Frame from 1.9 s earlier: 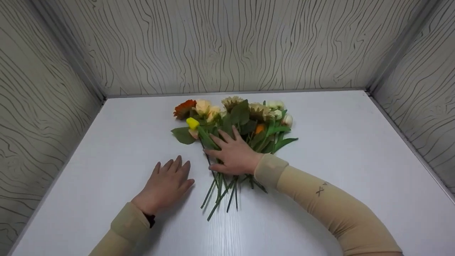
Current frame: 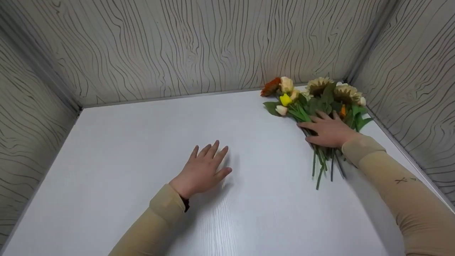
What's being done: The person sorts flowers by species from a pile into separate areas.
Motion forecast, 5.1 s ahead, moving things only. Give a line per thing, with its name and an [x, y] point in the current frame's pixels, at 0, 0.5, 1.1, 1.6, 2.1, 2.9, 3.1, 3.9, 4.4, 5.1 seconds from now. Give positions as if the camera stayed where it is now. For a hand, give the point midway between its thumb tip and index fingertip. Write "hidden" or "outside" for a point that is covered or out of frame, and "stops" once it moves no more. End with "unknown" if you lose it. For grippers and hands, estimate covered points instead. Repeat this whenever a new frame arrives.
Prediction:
cream sunflower: [324, 111] [324, 111] [324, 111] [323, 116] [321, 114] [237, 118] [233, 122] [200, 116] [125, 129] [112, 138]
cream sunflower: [341, 117] [331, 108] stops
right hand: [306, 138] [313, 127] [331, 136] [333, 145] [326, 138] [252, 151] [247, 156] [257, 142] [271, 130] [271, 131]

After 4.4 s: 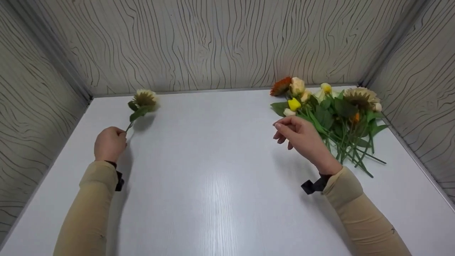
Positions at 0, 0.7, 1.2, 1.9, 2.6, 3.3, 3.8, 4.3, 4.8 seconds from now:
cream sunflower: [133, 122] [120, 131] stops
white tulip: hidden hidden hidden hidden [372, 123] [386, 122] [328, 100] [275, 116] [272, 127]
left hand: [131, 140] [121, 148] [122, 141] [225, 139] unknown
right hand: [280, 132] [280, 133] [281, 133] [346, 125] [369, 139] [383, 130] [330, 121] [278, 134] [276, 137]

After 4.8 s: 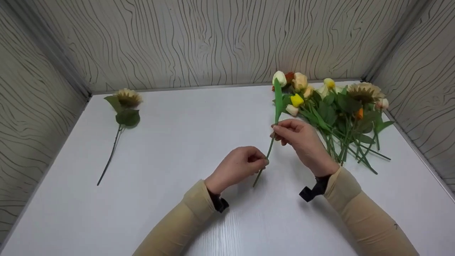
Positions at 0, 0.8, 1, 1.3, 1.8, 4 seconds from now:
white tulip: [276, 124] [198, 121] [181, 125] stops
left hand: [272, 170] [203, 139] [186, 139] [183, 141] [184, 141] [285, 173]
right hand: [279, 134] [282, 130] [282, 130] [283, 130] [284, 130] [382, 147]

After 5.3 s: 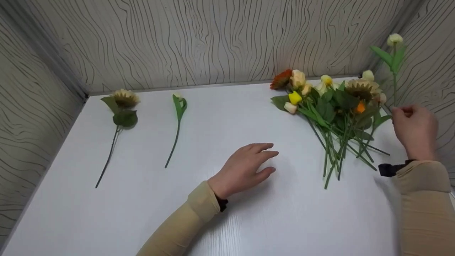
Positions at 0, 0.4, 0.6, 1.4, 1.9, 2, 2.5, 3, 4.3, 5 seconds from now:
white tulip: [395, 82] [318, 75] [270, 90] [231, 113] [195, 103] [181, 109] [175, 123] stops
left hand: [281, 167] [271, 151] [261, 138] [246, 131] [201, 122] [188, 123] [178, 134] [178, 135] [289, 171] [293, 178]
right hand: [399, 116] [332, 123] [292, 139] [258, 164] [273, 143] [277, 140] [289, 130] [289, 130] [383, 123] [374, 137]

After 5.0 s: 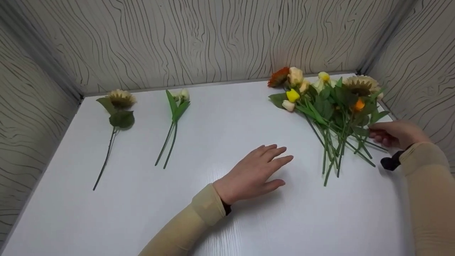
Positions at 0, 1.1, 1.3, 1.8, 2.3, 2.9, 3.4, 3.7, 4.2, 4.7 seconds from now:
pale pink tulip: [371, 127] [319, 104] [285, 108] [276, 114] [266, 122] [231, 114] [157, 118] [160, 126] [169, 128] [169, 127]
left hand: [293, 176] [280, 161] [277, 157] [273, 161] [269, 155] [231, 141] [161, 139] [162, 145] [172, 144] [212, 130]
right hand: [372, 134] [320, 116] [290, 122] [279, 125] [271, 132] [275, 124] [277, 123] [278, 123] [279, 123] [290, 119]

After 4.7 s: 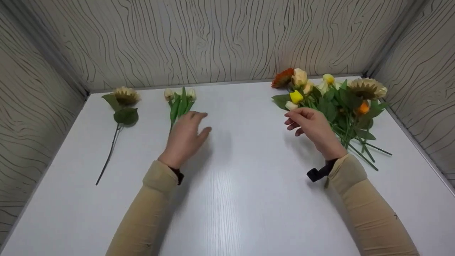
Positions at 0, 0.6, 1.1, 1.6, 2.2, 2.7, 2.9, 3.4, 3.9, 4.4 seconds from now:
cream sunflower: [355, 116] [355, 116] [352, 116] [358, 113] [308, 100] [264, 109] [264, 110] [263, 112] [261, 114] [197, 100]
left hand: [215, 129] [286, 172] [284, 174] [284, 175] [274, 157] [267, 156] [267, 157] [268, 160] [265, 155] [196, 135]
right hand: [293, 120] [357, 120] [357, 137] [363, 133] [311, 118] [269, 131] [268, 131] [271, 129] [267, 131] [270, 127]

